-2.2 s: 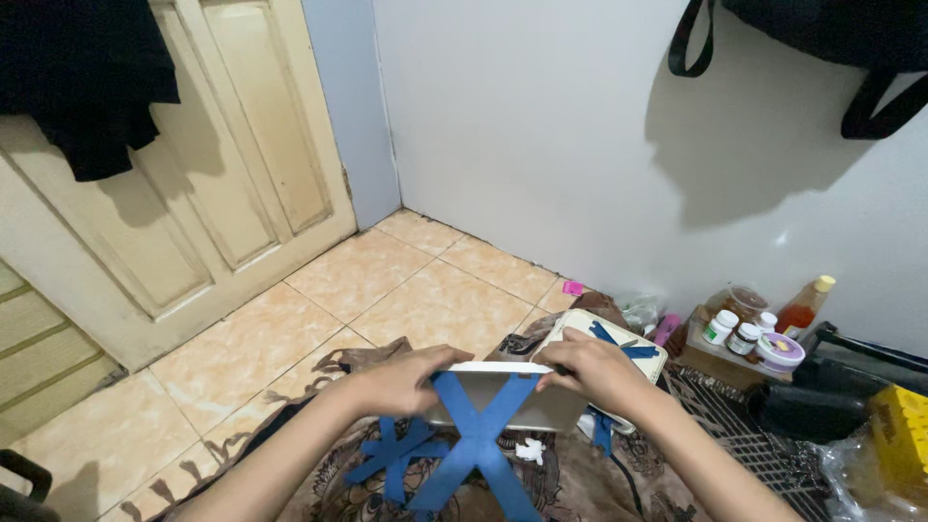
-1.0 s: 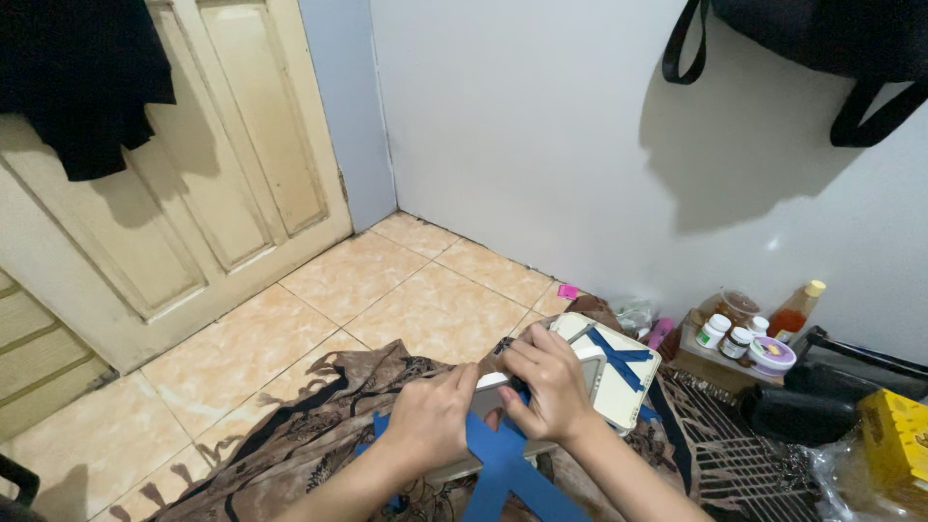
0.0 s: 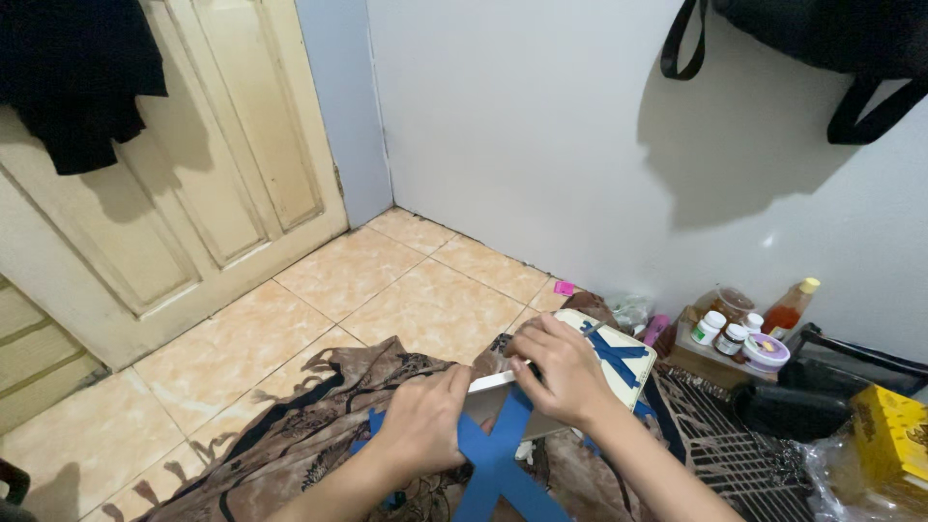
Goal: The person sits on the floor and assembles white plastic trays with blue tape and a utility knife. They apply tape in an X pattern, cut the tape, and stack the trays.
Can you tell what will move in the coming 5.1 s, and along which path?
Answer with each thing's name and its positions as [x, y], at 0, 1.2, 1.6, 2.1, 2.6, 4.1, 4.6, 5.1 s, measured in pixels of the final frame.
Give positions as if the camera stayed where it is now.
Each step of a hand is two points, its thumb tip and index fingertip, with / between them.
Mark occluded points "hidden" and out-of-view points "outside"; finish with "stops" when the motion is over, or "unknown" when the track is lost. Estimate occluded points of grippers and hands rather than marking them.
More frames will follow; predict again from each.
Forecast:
white plastic tray: [500, 409] [486, 434] [475, 427] [464, 418] [479, 420] [454, 360] [465, 358] [468, 405]
blue X-shaped brace: [494, 463] [427, 467] [419, 473] [409, 480] [418, 473] [505, 419] [528, 426] [543, 460]
black-handled screwdriver: hidden [590, 368] [590, 368] [590, 368] [590, 368] [542, 312] [499, 370] [518, 393]
left hand: [494, 419]/[466, 382] [489, 430]/[467, 397] [484, 431]/[467, 398] [477, 436]/[479, 395] [481, 432]/[471, 398] [461, 391]/[453, 368] [477, 395]/[463, 364] [443, 367]/[452, 324]
right hand: [514, 364]/[517, 351] [497, 424]/[502, 383] [490, 423]/[498, 389] [484, 424]/[508, 412] [492, 417]/[515, 396] [524, 334]/[527, 331] [481, 387]/[487, 362] [484, 415]/[488, 394]

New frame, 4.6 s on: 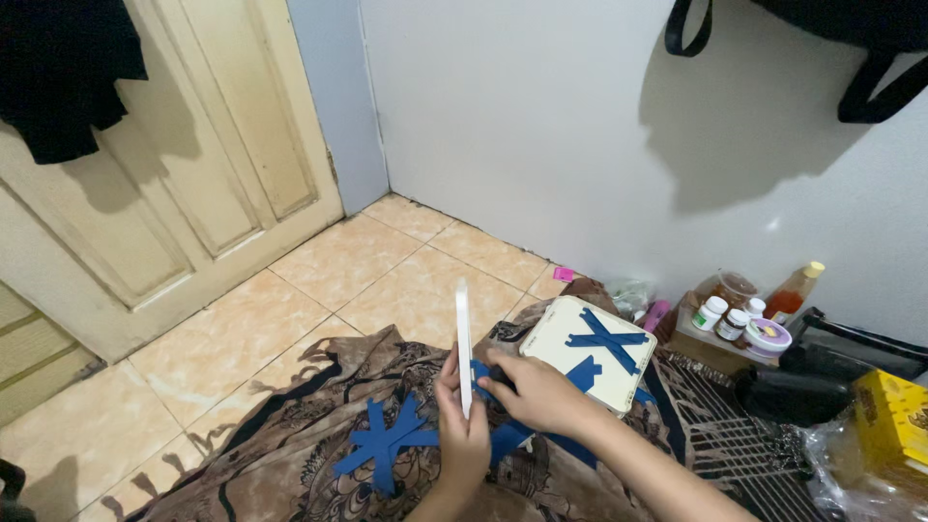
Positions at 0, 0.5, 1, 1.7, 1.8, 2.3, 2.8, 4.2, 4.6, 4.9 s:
white plastic tray: [464, 351] [466, 402] [466, 391] [496, 394] [495, 386] [513, 380] [510, 386] [458, 389] [470, 402] [473, 412]
blue X-shaped brace: [528, 421] [544, 459] [549, 475] [571, 434] [570, 429] [490, 453] [491, 473] [476, 484] [483, 507] [484, 513]
black-handled screwdriver: [497, 373] [516, 412] [516, 427] [546, 370] [540, 366] [547, 365] [509, 397] [477, 419] [489, 465] [484, 484]
left hand: [476, 389]/[461, 357] [440, 364]/[450, 318] [455, 368]/[462, 331] [502, 410]/[495, 329] [503, 409]/[496, 334] [468, 409]/[459, 349] [463, 413]/[463, 365] [435, 363]/[437, 342] [431, 358]/[449, 339] [428, 357]/[435, 372]
right hand: [480, 382]/[486, 355] [483, 413]/[486, 392] [482, 425]/[488, 406] [514, 364]/[521, 361] [506, 360]/[520, 348] [561, 376]/[541, 353] [522, 406]/[521, 376] [504, 408]/[485, 381] [505, 451]/[502, 440] [491, 466]/[495, 462]

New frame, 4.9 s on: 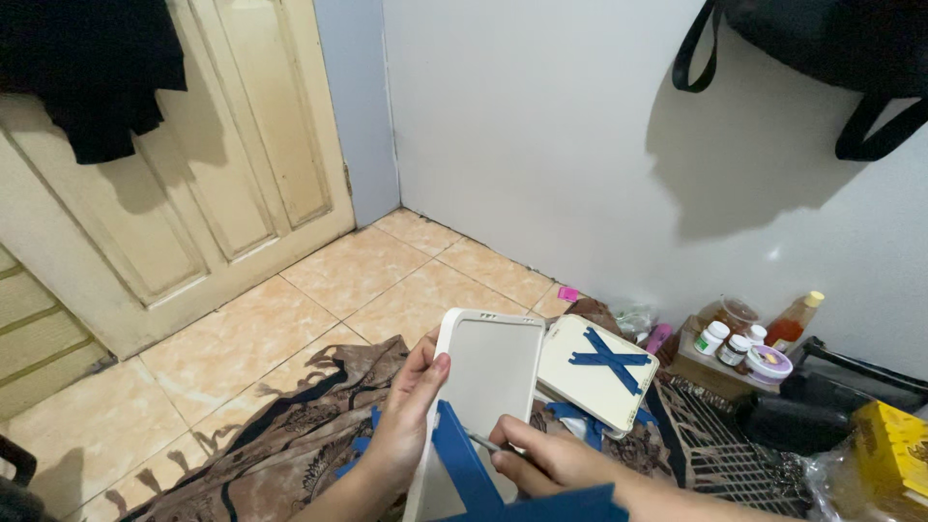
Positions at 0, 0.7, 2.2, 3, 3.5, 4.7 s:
white plastic tray: [481, 413] [490, 423] [480, 336] [501, 320] [499, 415] [473, 418]
blue X-shaped brace: [490, 510] [506, 509] [502, 424] [507, 354] [474, 335] [523, 365]
black-handled screwdriver: [505, 454] [507, 463] [508, 350] [529, 315] [585, 286] hidden
left hand: [440, 358]/[446, 373] [453, 377]/[466, 353] [482, 297]/[483, 314] [471, 338]/[470, 265] [451, 360]/[454, 341] [443, 385]/[431, 370]
right hand: [496, 467]/[500, 464] [500, 473]/[505, 464] [513, 358]/[521, 366] [516, 337]/[518, 328] [552, 296]/[577, 297] [526, 443]/[522, 454]

